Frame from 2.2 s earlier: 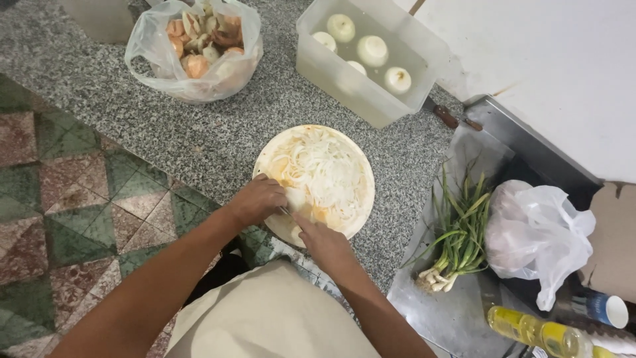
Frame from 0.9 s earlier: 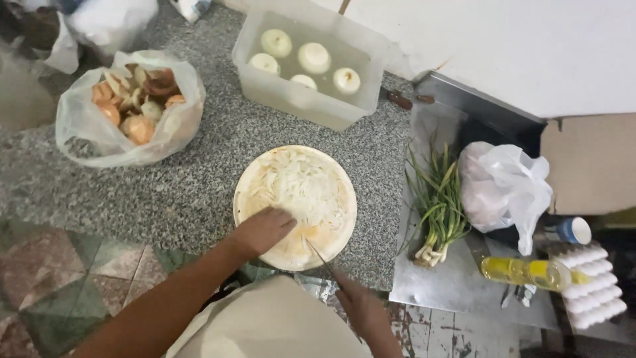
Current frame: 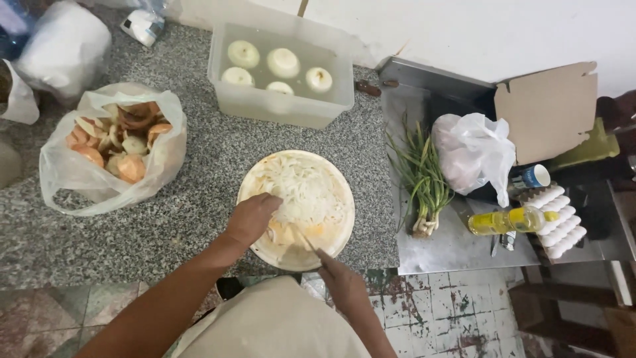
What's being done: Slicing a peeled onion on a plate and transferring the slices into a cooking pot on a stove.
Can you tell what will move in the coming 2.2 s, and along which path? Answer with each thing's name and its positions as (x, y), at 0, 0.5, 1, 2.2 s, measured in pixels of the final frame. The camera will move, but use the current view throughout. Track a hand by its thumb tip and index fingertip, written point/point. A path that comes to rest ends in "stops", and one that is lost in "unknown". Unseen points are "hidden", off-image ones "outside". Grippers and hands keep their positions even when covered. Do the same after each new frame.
kitchen knife: (312, 248) (305, 249) (329, 253) (350, 234)
left hand: (271, 213)/(278, 204) (277, 203)/(282, 211) (283, 230)/(296, 226) (297, 231)/(304, 216)
right hand: (321, 270)/(319, 250) (313, 272)/(310, 253) (344, 282)/(340, 261) (368, 253)/(358, 235)

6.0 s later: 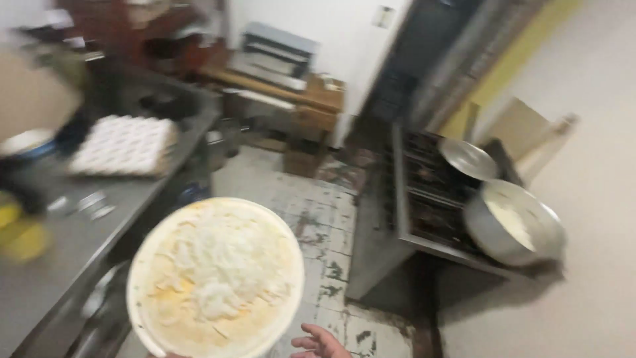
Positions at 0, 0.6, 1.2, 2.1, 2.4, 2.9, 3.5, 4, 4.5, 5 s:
round white plate with orange stains: hidden (545, 258) (586, 224) (583, 206) (588, 206) (598, 207) (590, 204) (606, 206) (603, 204) outside
pile of sliced onion: hidden (540, 256) (589, 219) (532, 209) stops
right hand: (312, 352)/(305, 324) (568, 320)/(565, 305) (604, 258)/(605, 250) (603, 233)/(595, 233) (606, 232)/(604, 230) (611, 234)/(612, 231) (603, 231)/(606, 226) (618, 231)/(628, 226) (615, 231)/(621, 225) outside

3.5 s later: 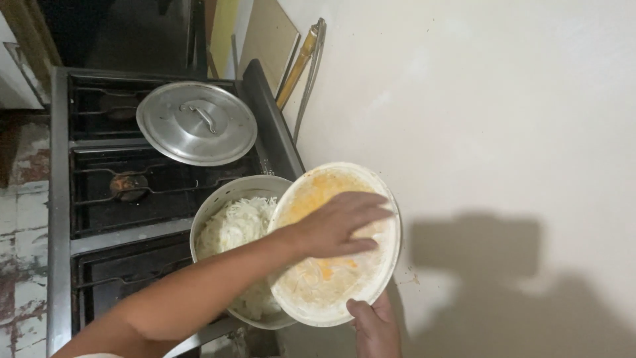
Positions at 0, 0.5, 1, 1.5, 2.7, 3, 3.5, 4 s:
round white plate with orange stains: (334, 245) (352, 252) (348, 247) (392, 247) (375, 241) (377, 237) (377, 227) (377, 246)
left hand: (374, 246)/(389, 219) (298, 242)/(299, 248) (355, 207)/(360, 200) (263, 264)/(278, 243) (319, 199)/(333, 189) (309, 241)/(301, 247) (312, 240)/(310, 245) (290, 238)/(314, 224)
right hand: (350, 302)/(359, 267) (367, 306)/(382, 268) (363, 303)/(373, 268) (393, 318)/(409, 288) (372, 316)/(395, 282) (369, 307)/(394, 272) (370, 303)/(392, 270) (376, 323)/(400, 284)

